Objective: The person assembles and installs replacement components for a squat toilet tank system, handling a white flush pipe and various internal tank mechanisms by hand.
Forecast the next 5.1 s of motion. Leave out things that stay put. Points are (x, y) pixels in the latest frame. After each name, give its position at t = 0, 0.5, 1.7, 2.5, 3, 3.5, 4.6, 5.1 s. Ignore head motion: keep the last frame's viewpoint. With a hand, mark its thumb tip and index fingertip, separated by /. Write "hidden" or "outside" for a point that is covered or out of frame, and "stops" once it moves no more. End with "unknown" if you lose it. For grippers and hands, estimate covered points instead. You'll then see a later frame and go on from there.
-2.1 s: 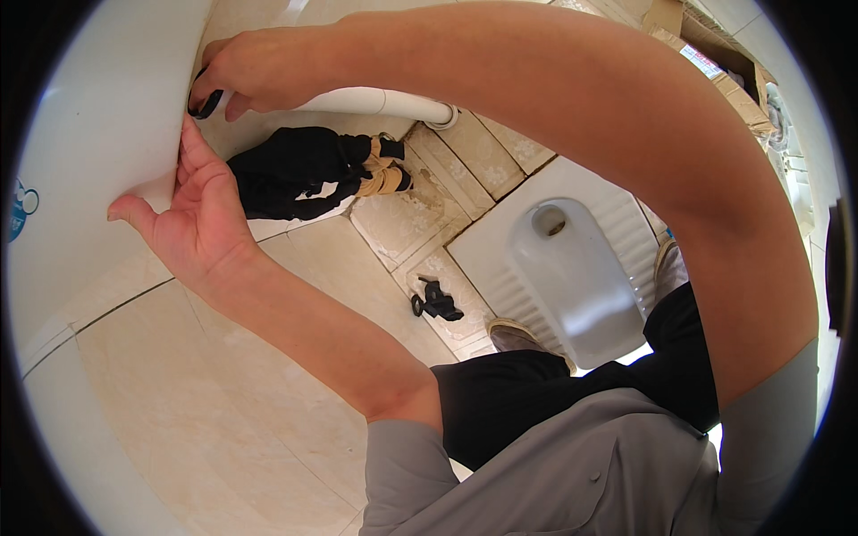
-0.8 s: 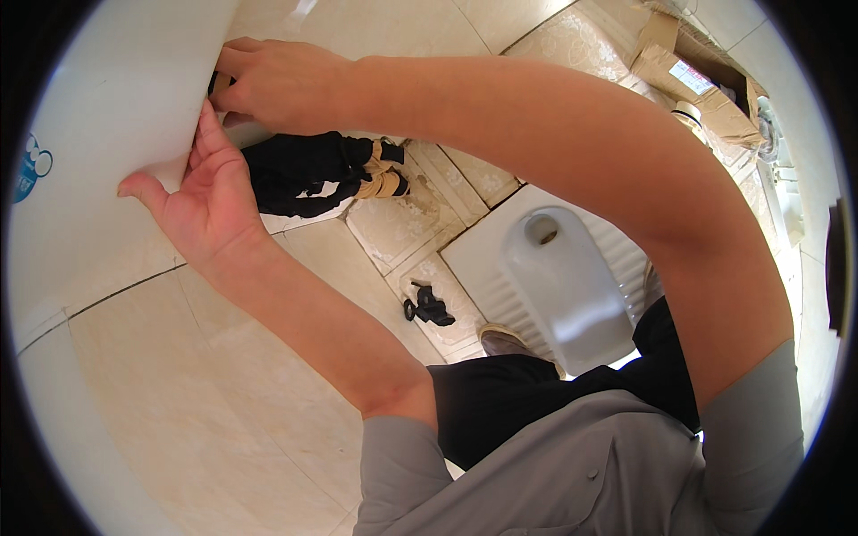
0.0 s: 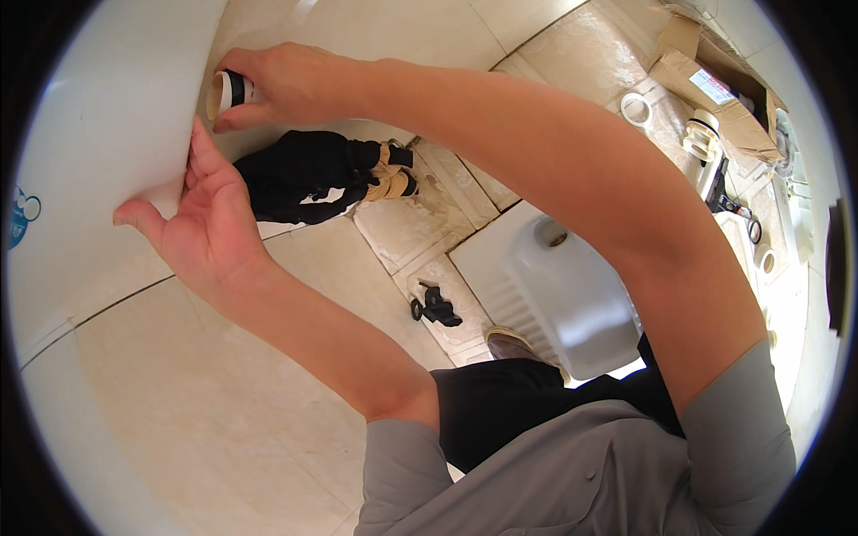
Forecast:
black rubber sealing ring: (236, 90) (259, 89) (270, 100) (270, 100) (270, 100) (270, 100) (301, 105) (377, 99)
white plastic coupling nut: (635, 109) (635, 109) (635, 109) (636, 108) (602, 95) (617, 88) (615, 120) (615, 120)
left hand: (111, 218)/(148, 133) (107, 219)/(147, 136) (120, 201)/(143, 145) (132, 193)/(156, 146) (135, 196)/(156, 151) (130, 190)/(156, 141) (111, 217)/(147, 145) (113, 210)/(146, 147)
right hand: (220, 136)/(226, 77) (245, 130)/(254, 85) (640, 199)/(653, 190) (645, 119)/(629, 87) (618, 94)/(591, 83) (605, 106)/(615, 80) (297, 128)/(297, 82) (491, 85)/(469, 49)

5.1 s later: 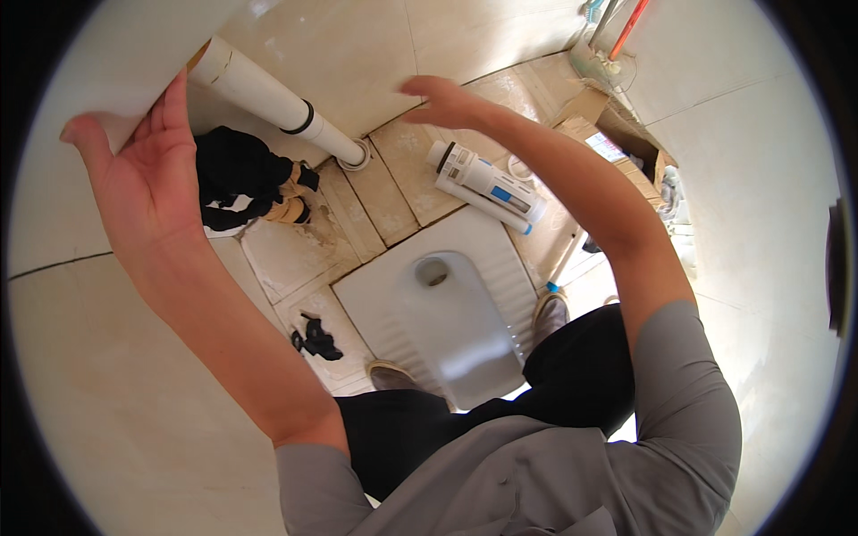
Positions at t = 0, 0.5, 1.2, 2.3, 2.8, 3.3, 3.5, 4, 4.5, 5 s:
white plastic coupling nut: (520, 166) (542, 157) (327, 40) (330, 98) (357, 102) (358, 106) (346, 114) (358, 126) (369, 154) (369, 154)
left hand: (67, 118)/(115, 73) (75, 118)/(117, 71) (70, 113)/(128, 54) (77, 112)/(138, 65) (78, 122)/(145, 77) (83, 115)/(147, 79) (84, 123)/(150, 85) (90, 121)/(152, 84) (146, 109)/(166, 89) (275, 140)/(288, 126)
right hand: (414, 123)/(404, 88) (521, 157)/(526, 155) (192, 41)/outside (279, 129)/(282, 80) (324, 124)/(310, 80) (321, 139)/(308, 87) (319, 147)/(313, 99) (345, 153)/(332, 115) (465, 162)/(457, 131) (489, 190)/(489, 160)

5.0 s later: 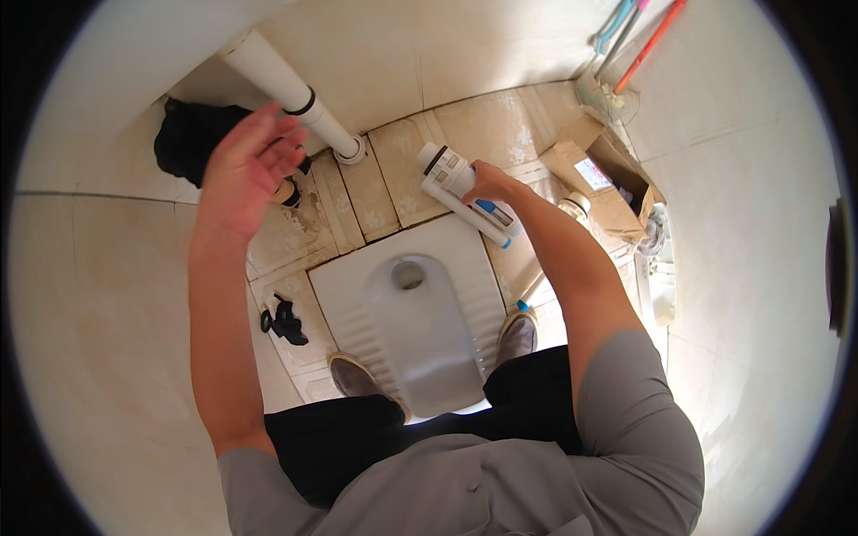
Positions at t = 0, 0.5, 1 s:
white and blue flush valve: (469, 194) (414, 204) (383, 176)
left hand: (265, 117)/(280, 107) (368, 148)/(361, 126) (307, 182)/(317, 132)
right hand: (466, 202)/(470, 173) (462, 190)/(438, 150) (496, 165)/(497, 99)

